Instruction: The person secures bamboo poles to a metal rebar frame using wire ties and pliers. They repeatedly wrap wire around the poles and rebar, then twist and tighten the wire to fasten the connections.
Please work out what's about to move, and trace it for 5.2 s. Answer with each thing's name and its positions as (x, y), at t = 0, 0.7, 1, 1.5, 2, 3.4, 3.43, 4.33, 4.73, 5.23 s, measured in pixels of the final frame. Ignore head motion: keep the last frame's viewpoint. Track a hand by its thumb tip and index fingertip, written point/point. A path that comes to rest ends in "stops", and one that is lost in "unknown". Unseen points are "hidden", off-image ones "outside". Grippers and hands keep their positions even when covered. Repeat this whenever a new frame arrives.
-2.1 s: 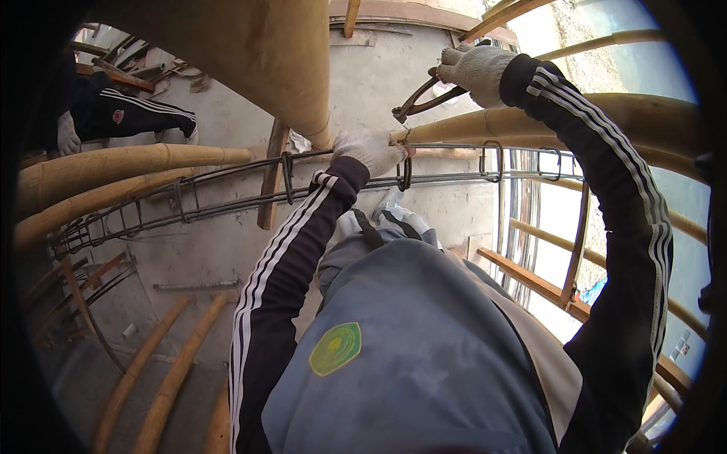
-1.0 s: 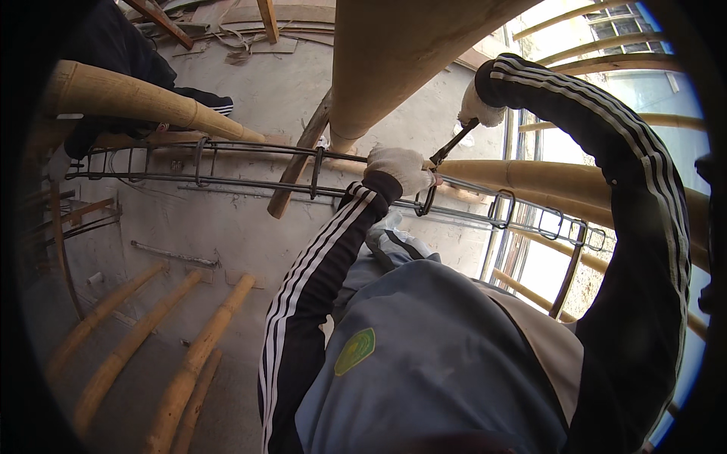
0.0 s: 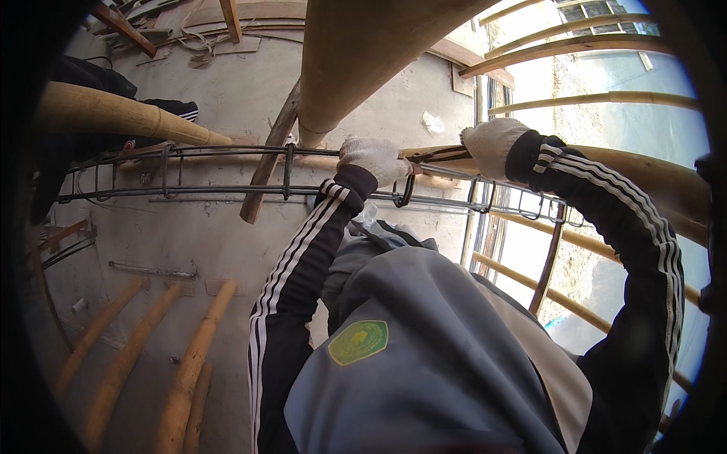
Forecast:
dark metal pliers: (440, 154) (453, 152) (473, 152) (453, 139) (457, 124) (457, 139) (457, 139) (456, 144) (466, 155) (469, 147)
left hand: (418, 173)/(388, 165) (443, 175)/(433, 129) (484, 152)/(472, 131) (493, 142)/(478, 104) (491, 126)/(474, 108) (497, 140)/(486, 121) (497, 140)/(486, 121) (491, 148)/(483, 116) (499, 179)/(504, 155) (498, 160)/(487, 133)
right hand: (487, 156)/(484, 146) (490, 160)/(487, 157) (494, 156)/(492, 145) (496, 124)/(500, 119) (501, 114)/(483, 94) (500, 128)/(501, 115) (501, 129)/(502, 117) (511, 150)/(510, 148) (503, 175)/(506, 184) (518, 151)/(509, 134)

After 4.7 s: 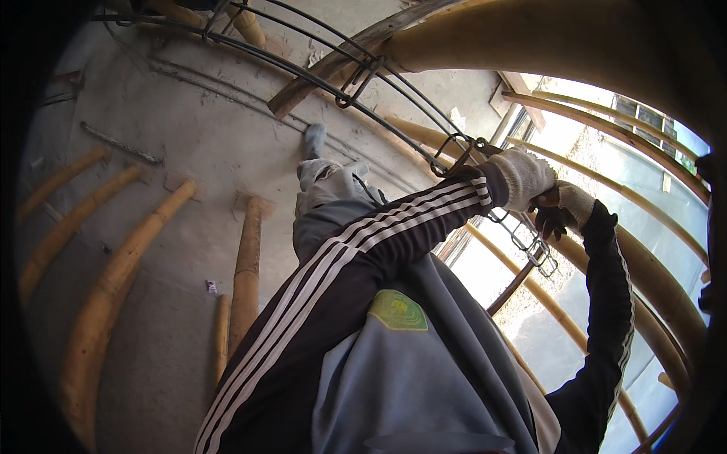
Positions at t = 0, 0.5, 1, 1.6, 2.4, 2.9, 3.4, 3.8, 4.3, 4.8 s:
dark metal pliers: (511, 166) (517, 160) (514, 151) (541, 202) (533, 318) (510, 319) (491, 284) hidden hidden hidden
left hand: (527, 201)/(540, 184) (534, 185)/(536, 158) (533, 191)/(542, 176) (500, 198)/(540, 201) (495, 285)/(521, 294) (425, 239)/(447, 227) (401, 234)/(403, 218) (328, 229)/(323, 212) (256, 230)/(252, 220) (157, 107)/(154, 116)
right hand: (539, 201)/(534, 209) (558, 188)/(557, 170) (548, 189)/(543, 197) (513, 224)/(501, 223) (477, 285)/(484, 271) (517, 315)/(513, 312) (507, 281)/(502, 283) (466, 222)/(464, 218) (407, 197)/(402, 194) (368, 189)/(360, 175)

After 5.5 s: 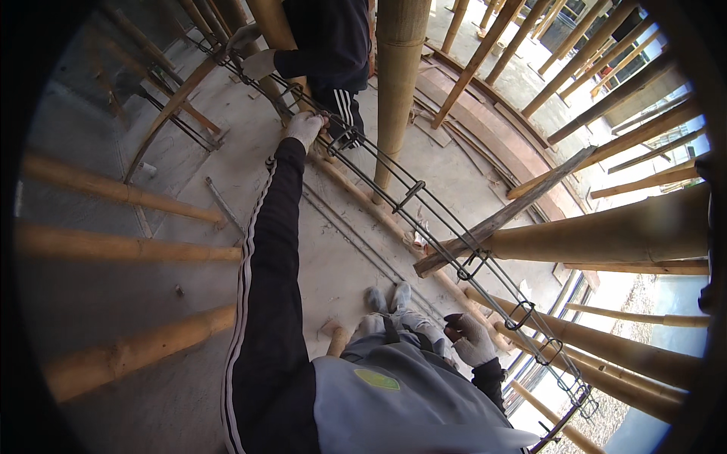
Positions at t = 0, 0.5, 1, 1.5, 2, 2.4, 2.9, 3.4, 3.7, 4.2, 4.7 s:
bunch of thin tie wire: (320, 120) (318, 124) (330, 128) (334, 131) (335, 133) (335, 133) (334, 134) (335, 135) (335, 135) (345, 131) (487, 138)
left hand: (322, 116)/(326, 118) (324, 123)/(324, 127) (331, 125)/(335, 129) (332, 125)/(337, 128) (336, 128)/(337, 134) (335, 123)/(337, 132) (335, 125)/(336, 133) (335, 129)/(336, 134) (334, 129)/(336, 134) (334, 128)/(333, 127) (327, 122)/(327, 119)
right hand: (447, 332)/(446, 321) (357, 173)/(349, 164) (332, 135)/(333, 132) (338, 136)/(337, 134) (333, 136)/(333, 136) (334, 138)/(335, 138) (333, 138)/(334, 138) (334, 140)/(335, 139) (337, 139)/(337, 138) (344, 130)/(346, 128) (548, 308)/(567, 256)

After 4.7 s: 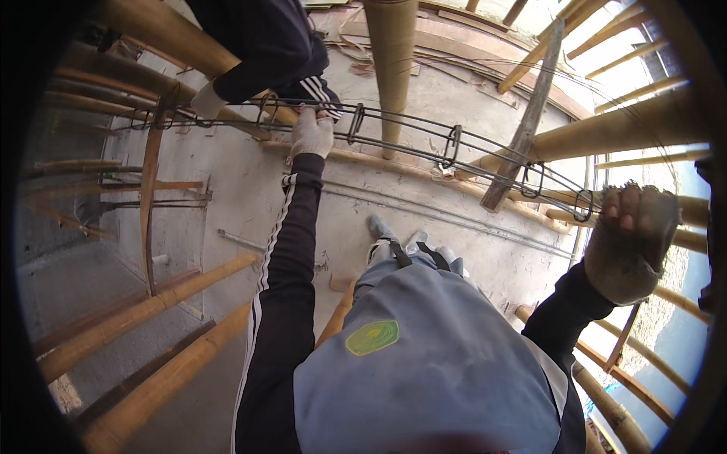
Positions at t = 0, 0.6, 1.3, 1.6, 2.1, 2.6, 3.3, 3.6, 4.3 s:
bunch of thin tie wire: (534, 74) (577, 180) (591, 219) (596, 269) (616, 318) (631, 317) (641, 285) (644, 278) (642, 269)
left hand: (323, 114)/(319, 111) (305, 107)/(302, 105) (314, 126)/(304, 104) (403, 139)/(394, 112) (603, 316)/(614, 313) (617, 285)/(621, 284) (638, 275)/(644, 275) (644, 274)/(650, 269) (643, 269)/(649, 258)
right hand: (660, 234)/(663, 192) (659, 278)/(661, 261) (653, 322)/(653, 315) (645, 353)/(650, 343) (615, 328)/(623, 321) (636, 349)/(638, 346) (637, 297)/(639, 294) (638, 291)/(641, 282) (637, 279)/(640, 272)

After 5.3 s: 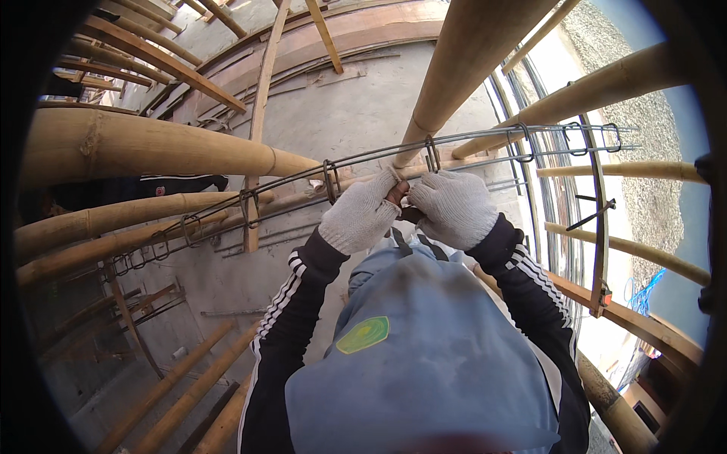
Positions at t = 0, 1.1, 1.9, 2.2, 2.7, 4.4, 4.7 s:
bunch of thin tie wire: (404, 195) (357, 165) (370, 211) (355, 212) (370, 188) (346, 94) (356, 83)
left hand: (407, 189)/(399, 188) (320, 162)/(342, 163) (337, 216)/(335, 218) (316, 223)/(313, 221) (314, 197)/(310, 190) (294, 99)/(279, 90) (302, 74)/(306, 71)
right hand: (419, 209)/(423, 198) (401, 192)/(375, 163) (414, 213)/(413, 203) (413, 210)/(410, 200) (439, 200)/(433, 197) (416, 150)/(412, 145) (410, 133)/(407, 131)

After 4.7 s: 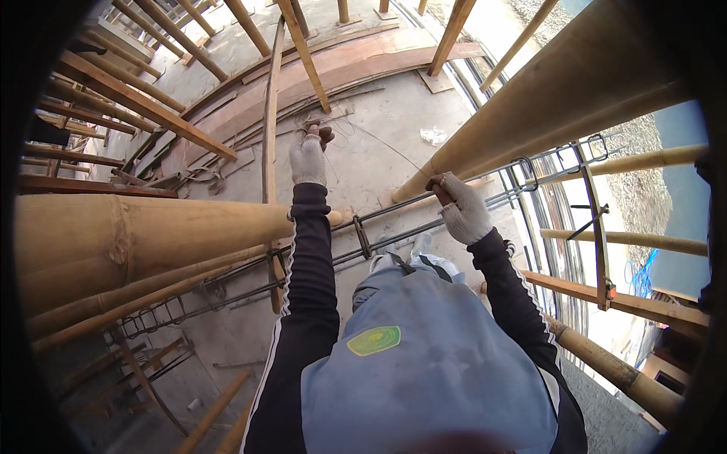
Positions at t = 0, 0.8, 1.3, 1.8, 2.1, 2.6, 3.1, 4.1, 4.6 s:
bunch of thin tie wire: (375, 137) (368, 126) (379, 153) (382, 121) (382, 123) (393, 136) (425, 151) (499, 193) (494, 204)
left hand: (314, 127)/(315, 123) (315, 70)/(322, 63) (344, 98)/(355, 83) (360, 141)/(375, 140) (319, 146)/(337, 152) (333, 120)/(344, 119) (301, 124)/(331, 119) (229, 133)/(238, 126) (431, 174)/(416, 161)
right hand: (438, 189)/(434, 185) (397, 163)/(399, 143) (400, 192)/(393, 196) (433, 190)/(425, 191) (437, 195)/(430, 198) (460, 229)/(454, 231) (495, 244)/(490, 245) (553, 264)/(548, 266) (559, 270)/(554, 272)

